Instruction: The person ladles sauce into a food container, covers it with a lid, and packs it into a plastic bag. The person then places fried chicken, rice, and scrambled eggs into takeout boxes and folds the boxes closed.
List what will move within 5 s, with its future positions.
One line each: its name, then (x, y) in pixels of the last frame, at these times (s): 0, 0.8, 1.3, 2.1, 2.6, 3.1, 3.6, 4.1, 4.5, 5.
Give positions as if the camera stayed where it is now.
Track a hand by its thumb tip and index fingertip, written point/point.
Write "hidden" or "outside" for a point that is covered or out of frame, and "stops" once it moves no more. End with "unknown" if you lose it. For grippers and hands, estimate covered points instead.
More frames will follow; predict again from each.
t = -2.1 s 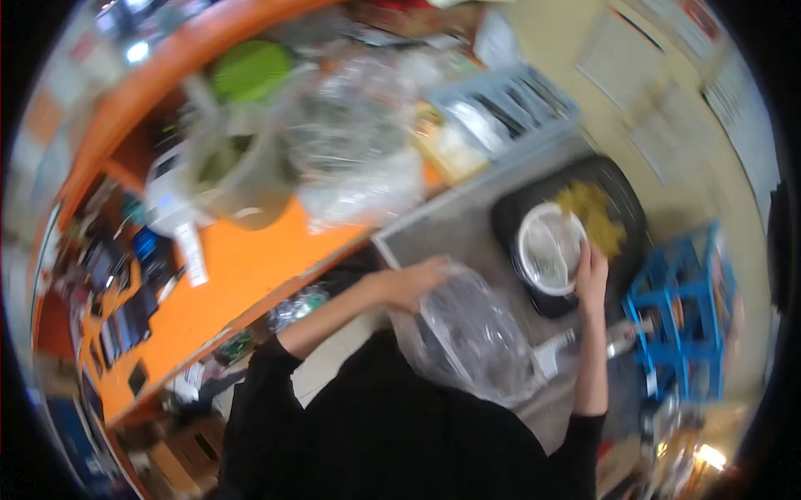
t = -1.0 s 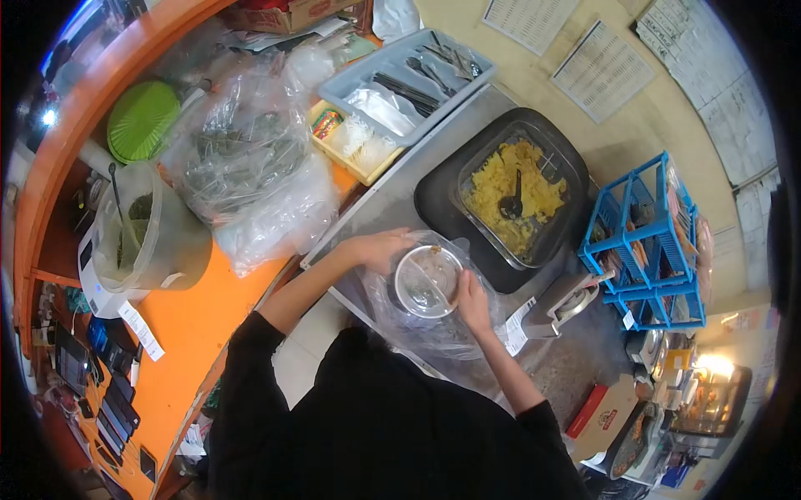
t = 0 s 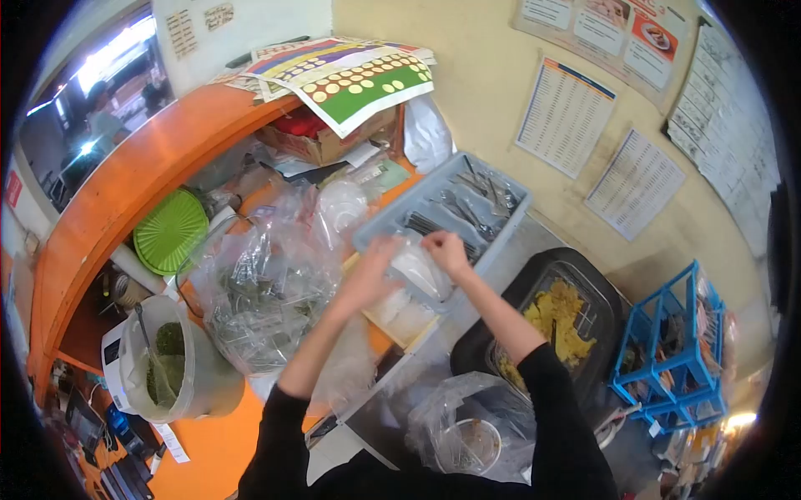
round white lidded food container: (469, 446) (469, 446) (469, 446) (464, 470) (488, 470) (462, 471) (431, 431) (433, 438) (436, 436) (428, 435)
clear plastic bag: (469, 422) (481, 448) (496, 490) (474, 491) (491, 461) (452, 487) (451, 453) (419, 470) (461, 445) (458, 414)
left hand: (402, 281)/(401, 242) (421, 439)/(420, 411) outside outside/(493, 481) (521, 489)/(522, 458) (471, 484)/(498, 467) (440, 453)/(450, 439) (450, 452)/(460, 438) (456, 452)/(460, 435) (466, 440)/(468, 428)
right hand: (423, 241)/(425, 242) (429, 449)/(420, 444) outside/(589, 492) outside outside/(489, 469) (461, 471)/(472, 456) (469, 390)/(444, 373) (395, 293)/(394, 289) (486, 348)/(480, 334) outside

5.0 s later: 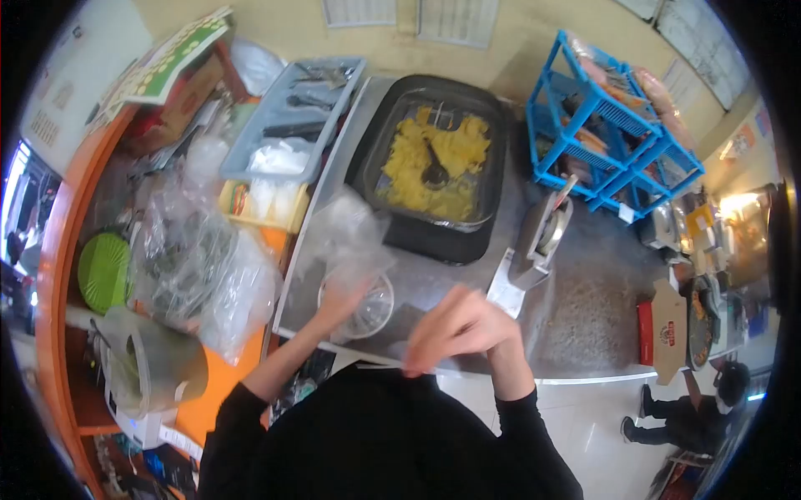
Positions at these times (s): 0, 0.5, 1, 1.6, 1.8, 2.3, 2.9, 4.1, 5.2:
round white lidded food container: (357, 302) (371, 290) (374, 294) (380, 297) (380, 297) (379, 294) (372, 284) (356, 274) (356, 274)
clear plastic bag: (349, 256) (372, 337) (363, 350) (373, 336) (373, 333) (375, 335) (365, 342) (325, 252) (325, 252)
short paper receipt: (506, 286) (506, 286) (506, 286) (506, 286) (506, 286) (506, 286) (506, 286) (472, 313) (386, 299)
left hand: (371, 280)/(371, 268) (373, 311)/(366, 292) (369, 305)/(369, 287) (373, 303)/(375, 289) (373, 303)/(374, 289) (368, 307)/(375, 293) (369, 293)/(365, 281) (480, 318)/(479, 305) (380, 322)/(382, 314)
right hand: (432, 357)/(425, 352) (358, 331)/(353, 317) (358, 340)/(357, 329) (381, 303)/(385, 297) (385, 306)/(392, 305) (381, 298)/(384, 287) (398, 278)/(397, 268) (549, 269)/(540, 273) (383, 244)/(383, 241)

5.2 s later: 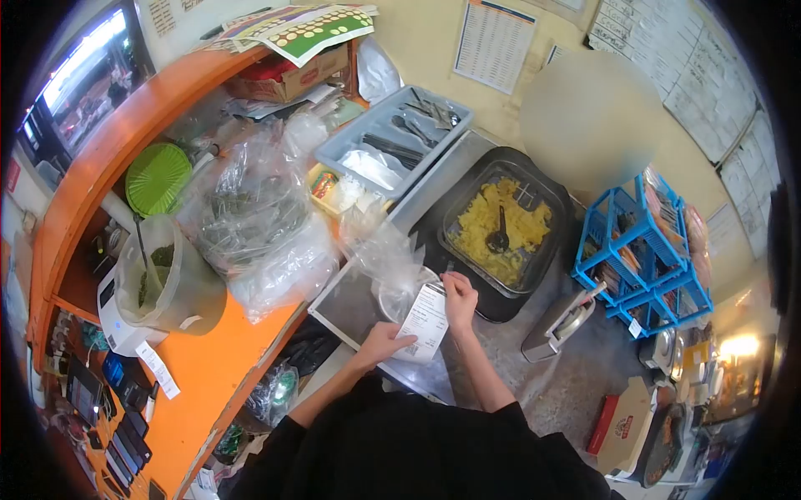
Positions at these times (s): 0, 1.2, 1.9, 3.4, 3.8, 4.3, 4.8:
round white lidded food container: (403, 296) (407, 308) (410, 313) hidden hidden hidden hidden
short paper receipt: (423, 324) (420, 317) (425, 304) hidden hidden hidden hidden
long paper receipt: hidden hidden hidden hidden (635, 480) (659, 443) (692, 447)
left hand: (414, 340)/(416, 335) (394, 339)/(392, 332) (394, 341)/(390, 332) (140, 377)/(135, 379) (295, 354)/(255, 351) (624, 451)/(644, 434) (664, 468)/(658, 472)
right hand: (444, 279)/(443, 276) (546, 361)/(549, 351) (392, 316)/(405, 323) (386, 385)/(385, 381) (511, 461)/(513, 453) (635, 459)/(632, 464) (684, 456)/(685, 450)

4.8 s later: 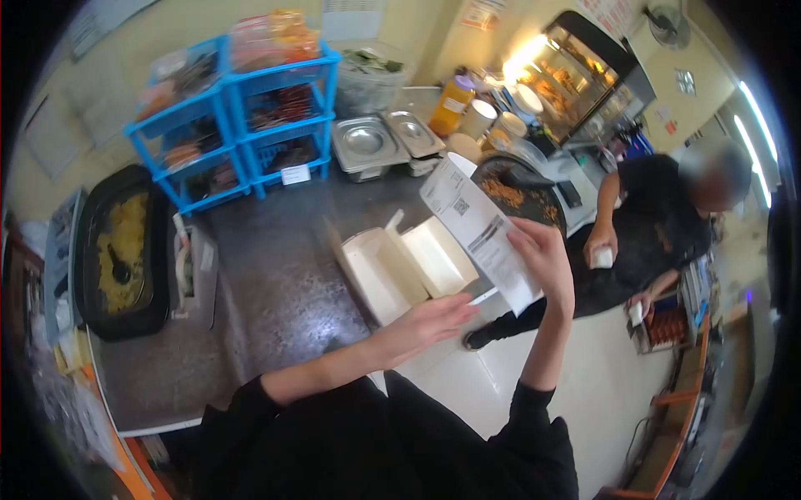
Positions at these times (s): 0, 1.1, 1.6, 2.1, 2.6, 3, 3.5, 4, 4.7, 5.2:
long paper receipt: (482, 234) (205, 399) (215, 352) (217, 347) (220, 342) (219, 342) (113, 373) outside (182, 363) (185, 354)
left hand: (461, 303)/(474, 302) (243, 405)/(244, 386) (242, 361)/(240, 355) (265, 392)/(255, 368) (269, 397)/(260, 371) (256, 397)/(251, 375) (102, 389)/(109, 378) unknown
right hand: (512, 234)/(509, 223) (257, 400)/(251, 382) (246, 346)/(252, 341) (246, 344)/(252, 327) (247, 306)/(246, 280) (245, 358)/(256, 349) (169, 343)/(166, 342) (111, 493)/(93, 475) (196, 360)/(201, 328) (176, 304)/(190, 277)

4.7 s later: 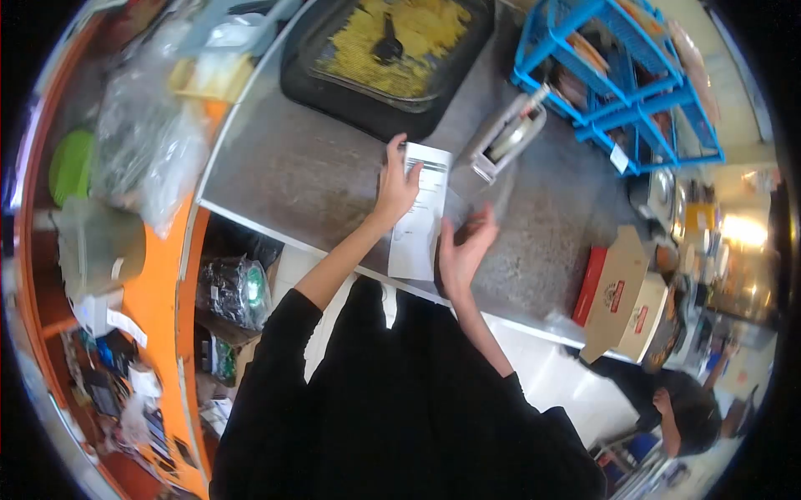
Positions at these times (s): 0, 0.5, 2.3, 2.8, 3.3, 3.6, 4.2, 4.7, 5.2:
long paper receipt: (421, 210) (437, 211) (456, 202) stops
black mesh food cover: (386, 56) (386, 56) outside outside stops
brown sauce packet: hidden hidden hidden hidden (613, 143) (548, 233) (501, 237) (550, 283) (592, 307)
brown sauce packet: hidden hidden hidden hidden hidden (553, 223) (633, 329) (561, 331) (583, 393)
left hand: (418, 163)/(408, 143) (437, 230)/(440, 183) unknown
right hand: (445, 223)/(487, 204) (493, 162)/(530, 157) (600, 223)/(592, 213) (611, 126)/(626, 133) (629, 147)/(624, 153) (599, 230)/(596, 225) (675, 352)/(684, 344) (643, 334)/(650, 325) (649, 394)/(651, 390)

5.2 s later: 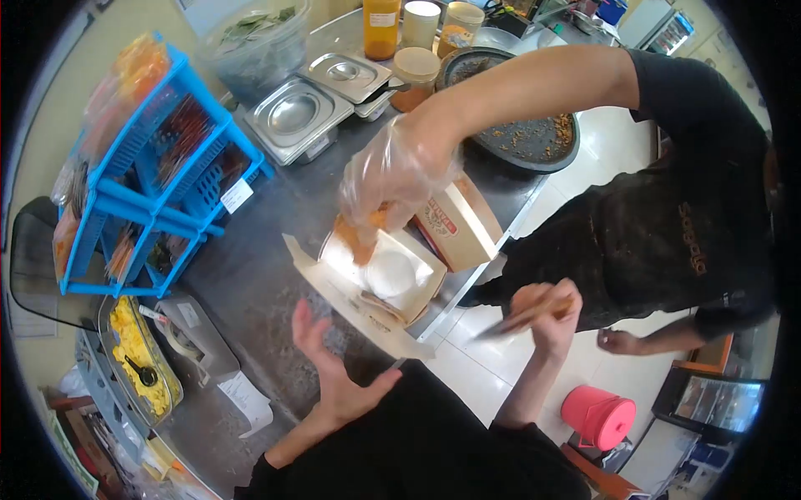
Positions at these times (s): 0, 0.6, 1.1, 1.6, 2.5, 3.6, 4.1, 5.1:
red and tan takeout box: (372, 281) (367, 285) (367, 276) (291, 284) (274, 281) stops
red and tan takeout box: (456, 225) (456, 225) (443, 219) (382, 248) (336, 281) (307, 343) stops
brown sauce packet: (519, 320) (409, 296) (363, 267) (363, 267) (363, 267) (363, 267) (363, 267) hidden
clear packet of green flakes: hidden hidden hidden hidden hidden (194, 8) (195, 275) (192, 385)
clear packet of green flakes: hidden hidden hidden hidden hidden (229, 0) (154, 310) (208, 345)
left hand: (392, 365)/(322, 317) (385, 333)/(331, 296) (384, 337)/(328, 296) (222, 310)/(221, 273) (298, 317)/(276, 285) (128, 263)/(109, 236) (150, 297)/(150, 297) (252, 396)/(190, 351)
right hand: (537, 313)/(540, 296) (463, 286)/(460, 270) (502, 200)/(500, 193) (408, 269)/(415, 246) (354, 118)/(347, 117) outside (219, 250)/(217, 249) (224, 323)/(194, 320)

